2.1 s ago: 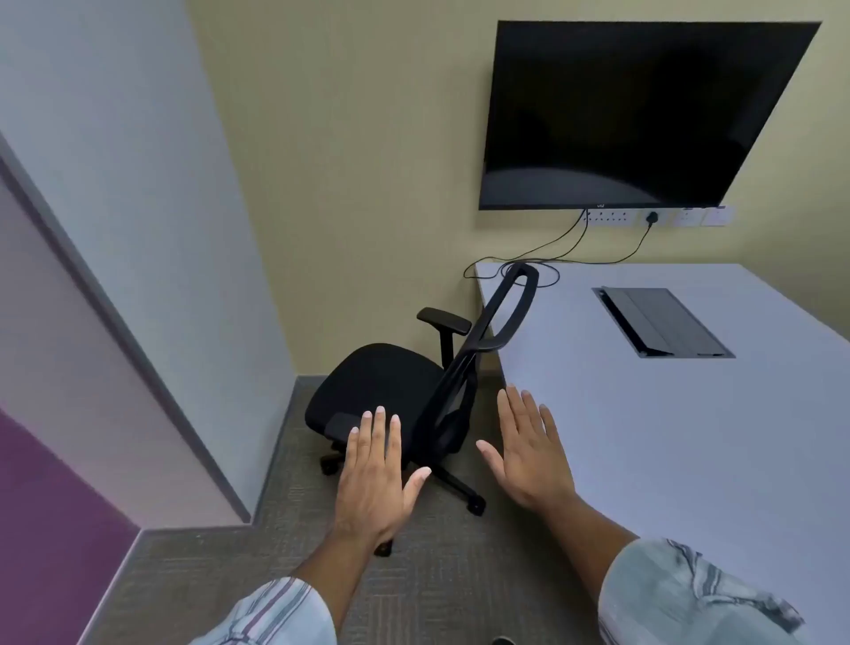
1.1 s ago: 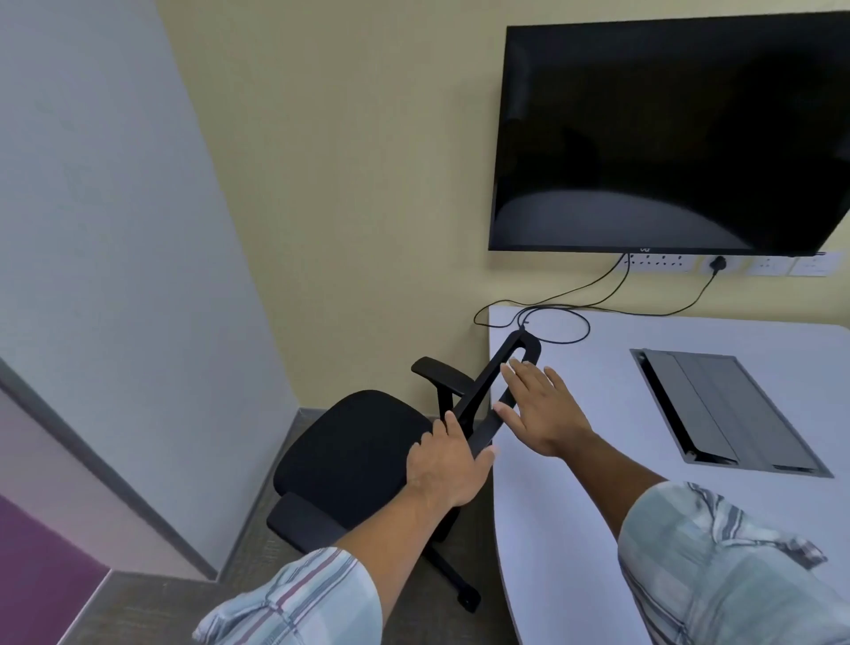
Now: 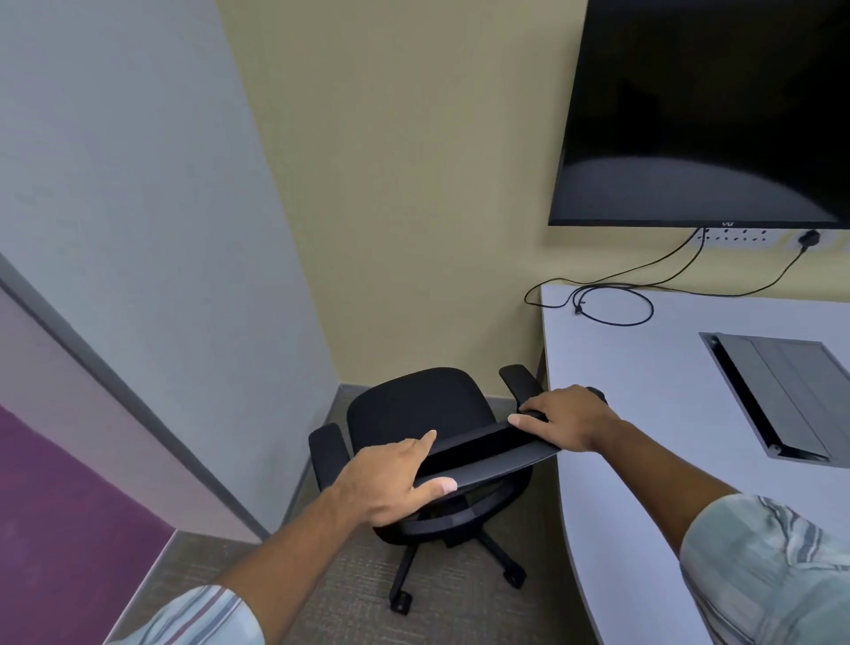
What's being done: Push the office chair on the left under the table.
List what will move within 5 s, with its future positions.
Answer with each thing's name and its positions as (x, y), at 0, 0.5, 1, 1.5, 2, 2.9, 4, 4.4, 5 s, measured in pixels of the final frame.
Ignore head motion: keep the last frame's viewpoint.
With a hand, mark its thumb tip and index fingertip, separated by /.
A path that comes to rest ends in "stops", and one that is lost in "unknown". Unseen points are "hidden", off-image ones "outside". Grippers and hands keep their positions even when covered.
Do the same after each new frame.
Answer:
black office chair: (445, 465) (411, 474) (389, 469) (400, 456) (422, 428) (415, 384) (470, 343) (483, 330) (482, 321)
left hand: (454, 481)/(431, 424) (362, 445)/(348, 429) (324, 432)/(326, 418) (337, 406)/(348, 395) (347, 365)/(359, 362) (374, 316)/(391, 317) (473, 288)/(484, 293) (501, 280)/(512, 285) (511, 276)/(519, 282)
right hand: (509, 414)/(522, 416) (437, 444)/(466, 438) (399, 454)/(440, 488) (392, 452)/(432, 487) (369, 428)/(418, 446) (366, 371)/(402, 400) (449, 322)/(475, 358) (476, 310)/(497, 348) (494, 310)/(509, 344)

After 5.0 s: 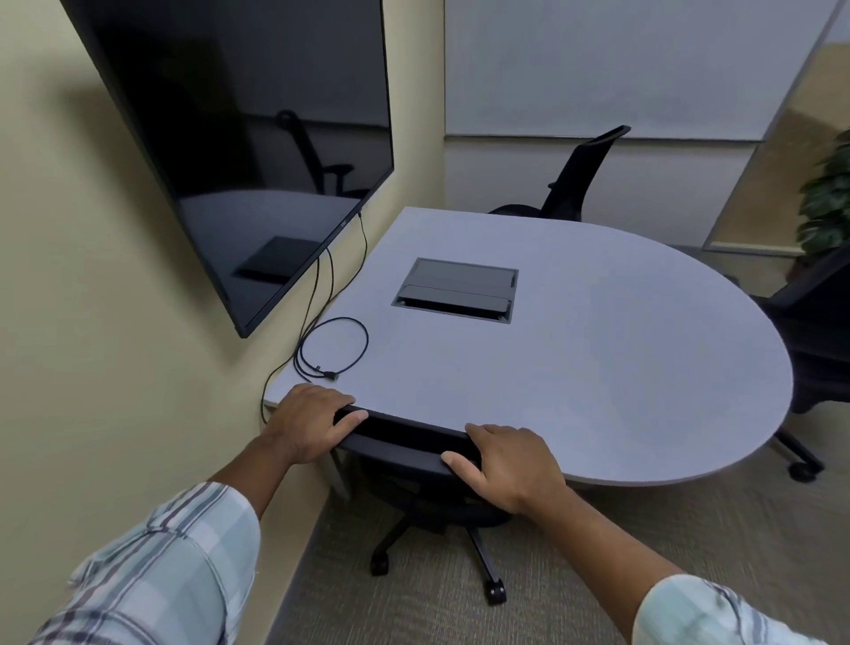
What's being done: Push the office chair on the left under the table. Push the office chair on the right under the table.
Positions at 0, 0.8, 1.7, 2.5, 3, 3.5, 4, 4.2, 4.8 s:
black office chair: (418, 479) (444, 470) stops
black office chair: (813, 339) (813, 339) (813, 339) (813, 339) (813, 339) (813, 339) outside outside outside
left hand: (361, 409)/(345, 409) (468, 396)/(444, 339) outside outside outside outside outside outside outside
right hand: (447, 448)/(480, 451) (531, 425)/(563, 373) outside outside outside outside outside outside outside

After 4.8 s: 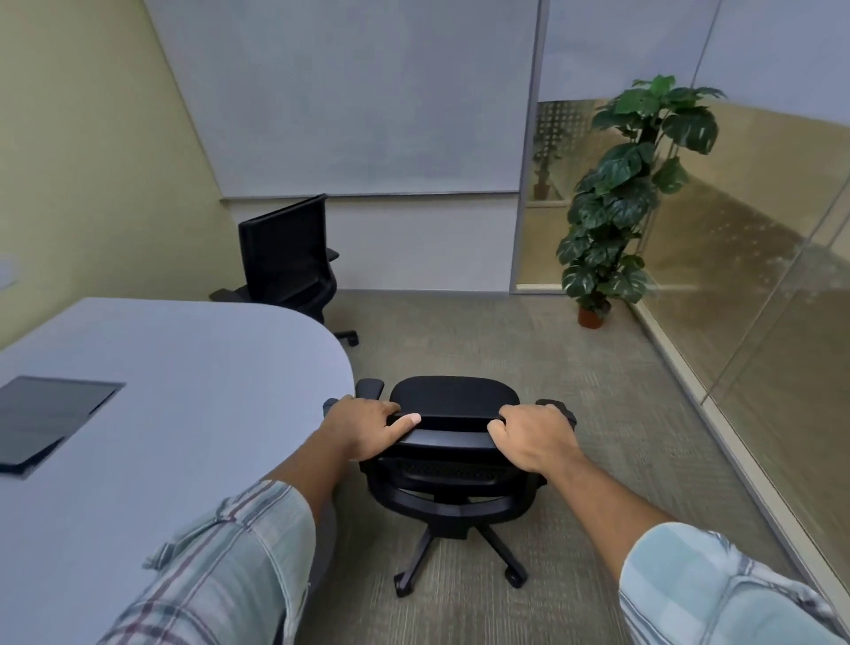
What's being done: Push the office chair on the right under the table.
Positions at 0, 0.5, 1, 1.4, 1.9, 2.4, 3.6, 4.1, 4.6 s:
black office chair: (452, 459) (464, 508) (482, 508) (491, 530) (498, 567) (480, 566) (433, 536) (451, 538) (427, 557)
left hand: (418, 414)/(399, 413) (442, 487)/(417, 464) (473, 505)/(434, 485) (506, 549)/(450, 521) (567, 596)/(487, 566) (577, 561)/(491, 541) (537, 498)/(509, 550) (501, 496)/(445, 513) (454, 523)/(397, 541)
right hand: (500, 420)/(516, 439) (536, 480)/(552, 495) (571, 488)/(585, 500) (598, 502)/(619, 514) (616, 493)/(593, 489) (582, 449)/(570, 453) (510, 404)/(495, 404) (485, 403)/(480, 406) (457, 414)/(443, 420)

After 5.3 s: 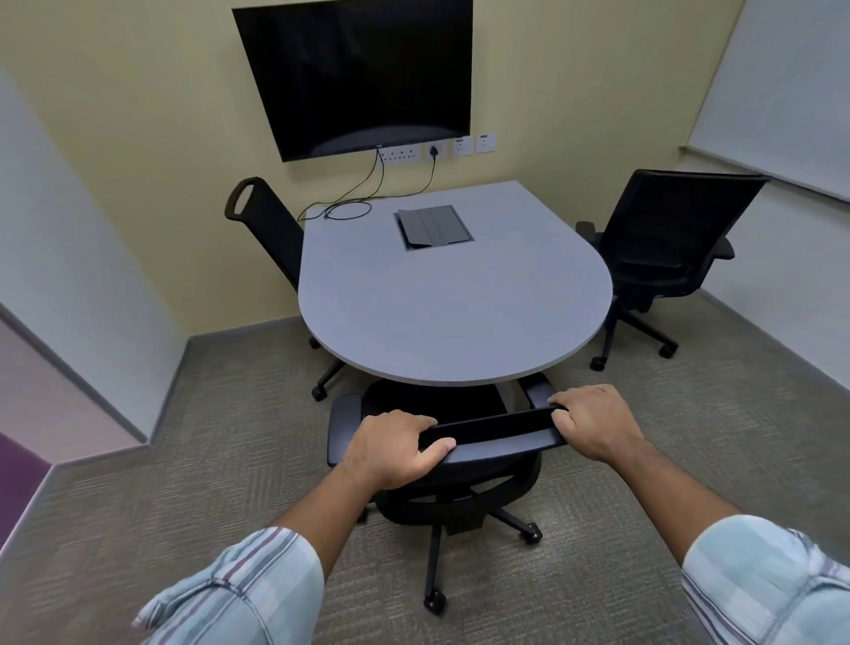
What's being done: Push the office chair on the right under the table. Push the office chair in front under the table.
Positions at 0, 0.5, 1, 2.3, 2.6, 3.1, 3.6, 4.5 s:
black office chair: (452, 459) (456, 456) (455, 457) (527, 410) stops
left hand: (450, 434)/(433, 416) (451, 424)/(435, 405) (452, 432)/(431, 412) (684, 302)/(645, 255) (707, 266)/(675, 227) (720, 235)/(693, 204) (739, 196)/(710, 172) (693, 167)/(665, 160)
right hand: (562, 410)/(556, 409) (561, 402)/(552, 396) (551, 402)/(573, 422) (760, 319)/(804, 281) (788, 274)/(837, 241) (789, 234)/(826, 209) (795, 193)/(818, 173) (720, 162)/(726, 159)

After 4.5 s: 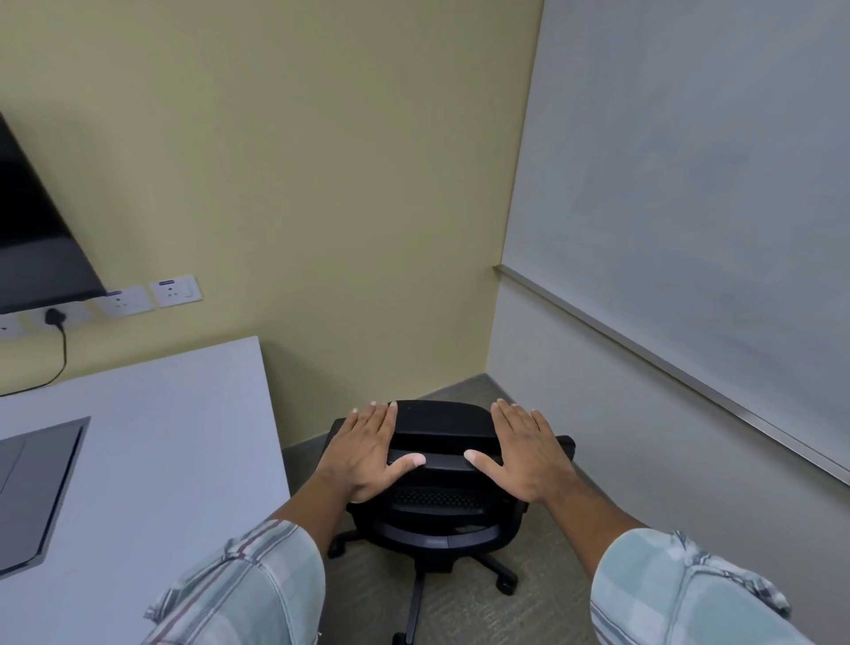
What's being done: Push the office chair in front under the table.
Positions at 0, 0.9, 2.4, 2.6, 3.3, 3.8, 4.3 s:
black office chair: (436, 485) (451, 477) (378, 478) (370, 478) (364, 462) (352, 459) (343, 449)
left hand: (420, 454)/(389, 402) (453, 432)/(425, 438) (419, 435)/(377, 450) (419, 426)/(382, 450) (413, 384)/(372, 407) (406, 367)/(372, 390) (396, 351)/(360, 369)
right hand: (470, 449)/(495, 403) (515, 422)/(518, 417) (433, 387)/(433, 389) (422, 382)/(415, 382) (401, 351)/(381, 354) (387, 337)/(366, 342) (372, 331)/(351, 338)

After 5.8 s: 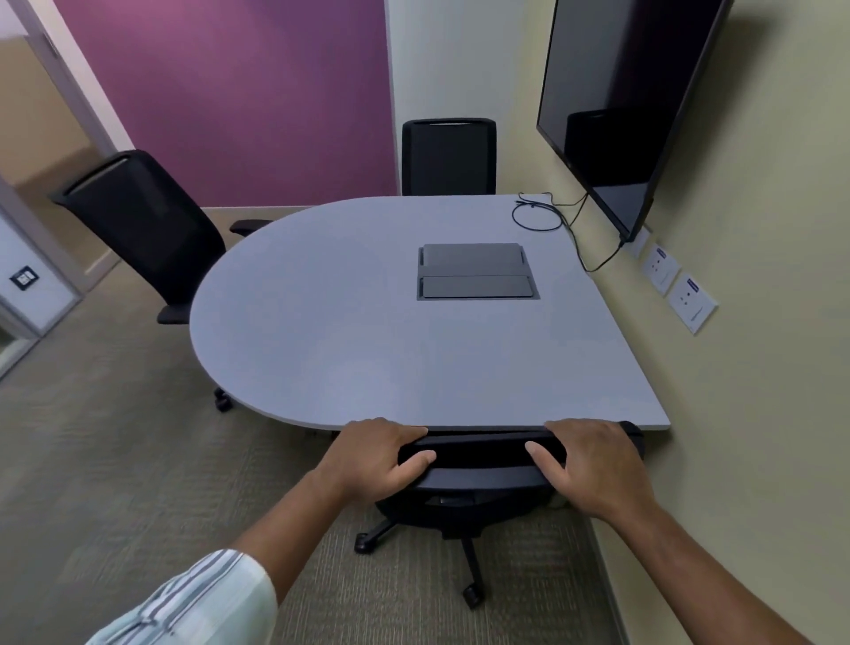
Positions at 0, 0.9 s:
black office chair: (471, 485) (484, 453)
left hand: (430, 446)/(425, 427) (441, 404)/(421, 416)
right hand: (531, 439)/(553, 449) (534, 405)/(554, 408)

